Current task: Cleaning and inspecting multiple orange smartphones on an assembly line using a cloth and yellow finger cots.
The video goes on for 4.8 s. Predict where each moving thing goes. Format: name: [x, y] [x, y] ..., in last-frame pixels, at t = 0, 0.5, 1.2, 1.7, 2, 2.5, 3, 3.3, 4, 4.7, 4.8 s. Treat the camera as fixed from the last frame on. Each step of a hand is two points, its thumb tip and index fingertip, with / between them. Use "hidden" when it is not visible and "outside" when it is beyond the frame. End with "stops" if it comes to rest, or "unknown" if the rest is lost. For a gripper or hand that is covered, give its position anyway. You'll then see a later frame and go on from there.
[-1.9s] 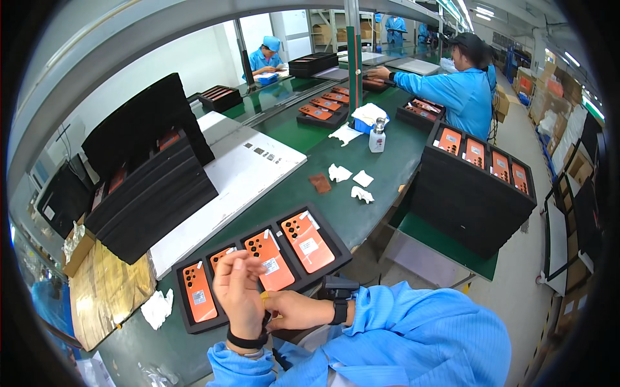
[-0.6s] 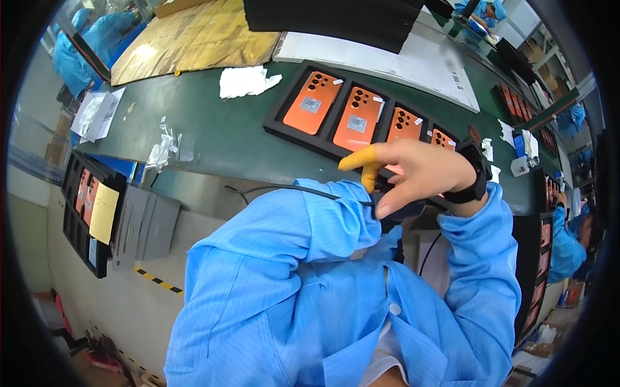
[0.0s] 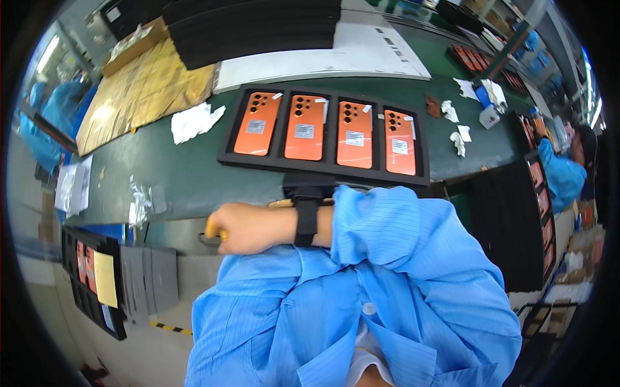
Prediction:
left hand: [394, 228]/[387, 220] [363, 224]/[357, 218] [335, 187]/[337, 184] [300, 165]/[300, 154] [307, 160]/[309, 153] [306, 165]/[308, 157] [315, 174]/[316, 170] [307, 165]/[304, 168] [330, 162]/[326, 151] [347, 169]/[349, 135] [348, 167]/[348, 137]
right hand: [223, 253]/[211, 240] outside [408, 174]/[415, 157] [410, 159]/[409, 138] [408, 155]/[406, 138] [408, 155]/[405, 135] [415, 158]/[409, 141] [408, 166]/[404, 149] [408, 165]/[405, 148] [403, 169]/[401, 151] [403, 168]/[400, 150]

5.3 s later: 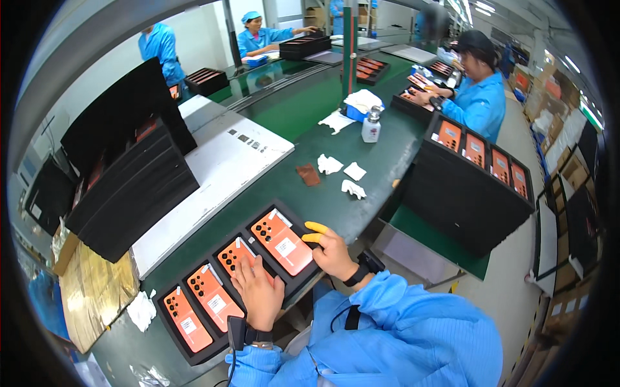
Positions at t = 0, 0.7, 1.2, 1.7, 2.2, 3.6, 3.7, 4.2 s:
orange smartphone: [242, 266] [242, 266] [239, 264] [230, 274] [237, 265] stops
orange smartphone: [283, 242] [283, 242] [275, 234] [285, 228] [271, 234] [236, 263] stops
left hand: [277, 280]/[258, 259] [277, 285]/[259, 257] [262, 282]/[230, 252] [257, 294]/[224, 272] [260, 286]/[236, 268] [276, 295]/[237, 266] [276, 294]/[237, 265] [248, 272]/[236, 259]
right hand: [318, 248]/[306, 237] [286, 263]/[280, 240] [293, 252]/[282, 229] [310, 242]/[309, 228] [302, 232]/[295, 214] [267, 275]/[255, 261] [266, 274]/[255, 260] [253, 270]/[250, 258]

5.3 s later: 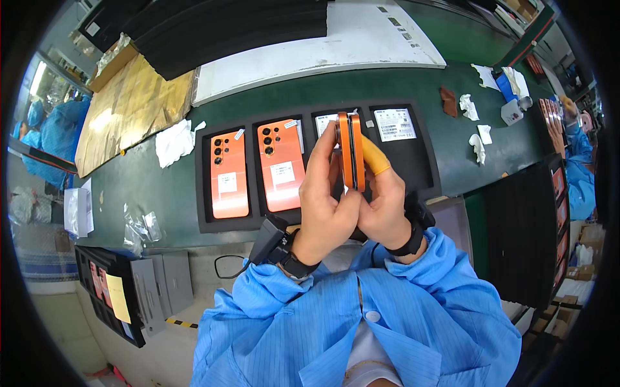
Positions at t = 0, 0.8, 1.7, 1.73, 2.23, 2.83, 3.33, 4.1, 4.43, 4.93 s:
orange smartphone: [345, 151] [347, 147] [343, 144] [344, 144] [350, 143] [359, 114] [357, 136] [362, 143] [374, 162] [356, 125]
orange smartphone: [357, 152] [358, 146] [351, 147] [353, 147] [360, 147] [374, 114] [371, 137] [375, 143] [392, 163] [427, 122]
left hand: [345, 186]/[330, 129] [341, 188]/[323, 127] [337, 187]/[327, 137] [338, 186]/[327, 137] [341, 185]/[341, 132] [340, 164]/[322, 110] [341, 166]/[326, 115] [364, 173]/[357, 102] [377, 190]/[384, 130] [350, 155]/[379, 125]
right hand: [351, 184]/[356, 141] [359, 181]/[367, 129] [367, 173]/[360, 141] [368, 172]/[360, 141] [368, 171]/[361, 140] [373, 163]/[375, 120] [370, 169]/[371, 128] [374, 183]/[373, 130] [388, 173]/[383, 145] [455, 147]/[450, 132]

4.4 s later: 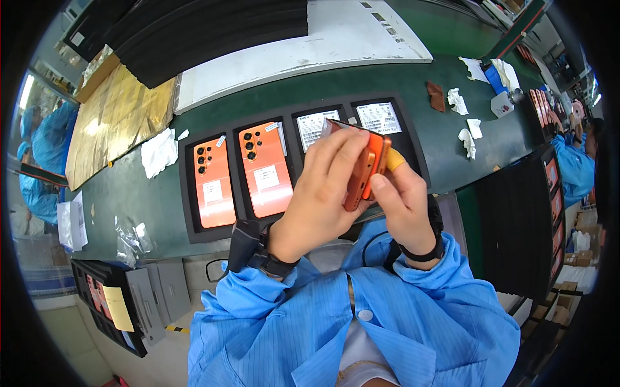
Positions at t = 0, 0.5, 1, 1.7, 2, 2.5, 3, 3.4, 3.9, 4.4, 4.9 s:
orange smartphone: [213, 184] [213, 184] [213, 184] [213, 184] [240, 181] [222, 174] [276, 150] [292, 152] [298, 162] stops
orange smartphone: [265, 170] [265, 170] [265, 170] [265, 170] [290, 166] [306, 155] [303, 158] [298, 151] [302, 161] [303, 161] [307, 159]
orange smartphone: [356, 167] [333, 130] [326, 133] [354, 133] stops
orange smartphone: [377, 166] [412, 120] [375, 115] [400, 114] stops
left hand: [363, 193]/[367, 133] [333, 159]/[361, 128] [301, 171]/[334, 153] [260, 200]/[247, 167] [261, 199]/[242, 158] [230, 201]/[214, 167] [277, 177]/[270, 161] [306, 172]/[290, 142] [328, 220]/[294, 155] [326, 222]/[294, 157] [299, 205]/[296, 151]
right hand: [373, 177]/[367, 148] [444, 145]/[438, 130] [400, 160]/[393, 138] [419, 165]/[409, 136] [290, 195]/[287, 157] [325, 182]/[328, 141] [335, 183]/[338, 143] [318, 190]/[317, 158] [328, 186]/[317, 159] [329, 190]/[319, 161] [324, 175]/[312, 149]

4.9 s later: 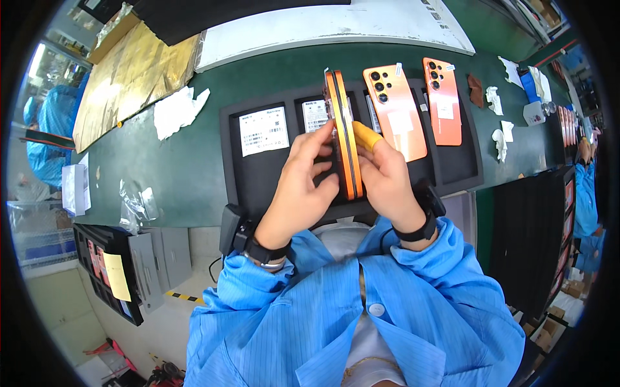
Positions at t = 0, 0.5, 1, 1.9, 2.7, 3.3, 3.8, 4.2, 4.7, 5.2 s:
orange smartphone: [340, 134] [351, 106] [353, 132] [337, 139] [343, 137] [353, 127] [345, 134] [343, 112] stops
orange smartphone: [351, 134] [368, 103] [367, 130] [346, 138] [354, 136] [368, 124] [359, 137] [358, 113] stops
left hand: [327, 183]/[332, 123] [331, 156]/[328, 98] [330, 156]/[317, 102] [331, 162]/[310, 111] [334, 168]/[331, 115] [328, 168]/[322, 123] [323, 151]/[326, 97] [323, 135]/[322, 73] [330, 138]/[322, 61] [349, 143]/[347, 69]
right hand: [358, 153]/[349, 124] [365, 145]/[364, 98] [362, 157]/[360, 113] [367, 156]/[361, 123] [361, 156]/[355, 119] [379, 161]/[373, 123] [370, 140]/[362, 108] [360, 127]/[356, 92] [358, 123]/[356, 88] [366, 104]/[366, 70]

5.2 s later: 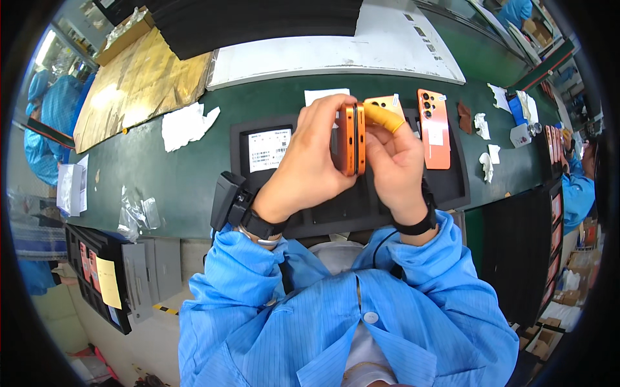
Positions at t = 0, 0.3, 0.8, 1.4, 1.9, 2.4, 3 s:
orange smartphone: [348, 139] [339, 162] [294, 169] [318, 172] [286, 136] [270, 145] [266, 149]
orange smartphone: [360, 138] [350, 161] [267, 181] [332, 170] [331, 135] stops
white barcode label sheet: [325, 97] [325, 97] [335, 103] [309, 153] stops
left hand: [351, 167]/[354, 102] [349, 183]/[348, 119] [323, 202]/[276, 127] [329, 198]/[337, 171] [305, 177]/[321, 161] [278, 185]/[303, 167] [328, 215]/[335, 178]
right hand: [368, 132]/[369, 102] [349, 96]/[359, 76] [358, 108]/[357, 98] [345, 146]/[320, 153] [325, 140]/[347, 107] [334, 157]/[342, 119] [337, 179]/[339, 145]

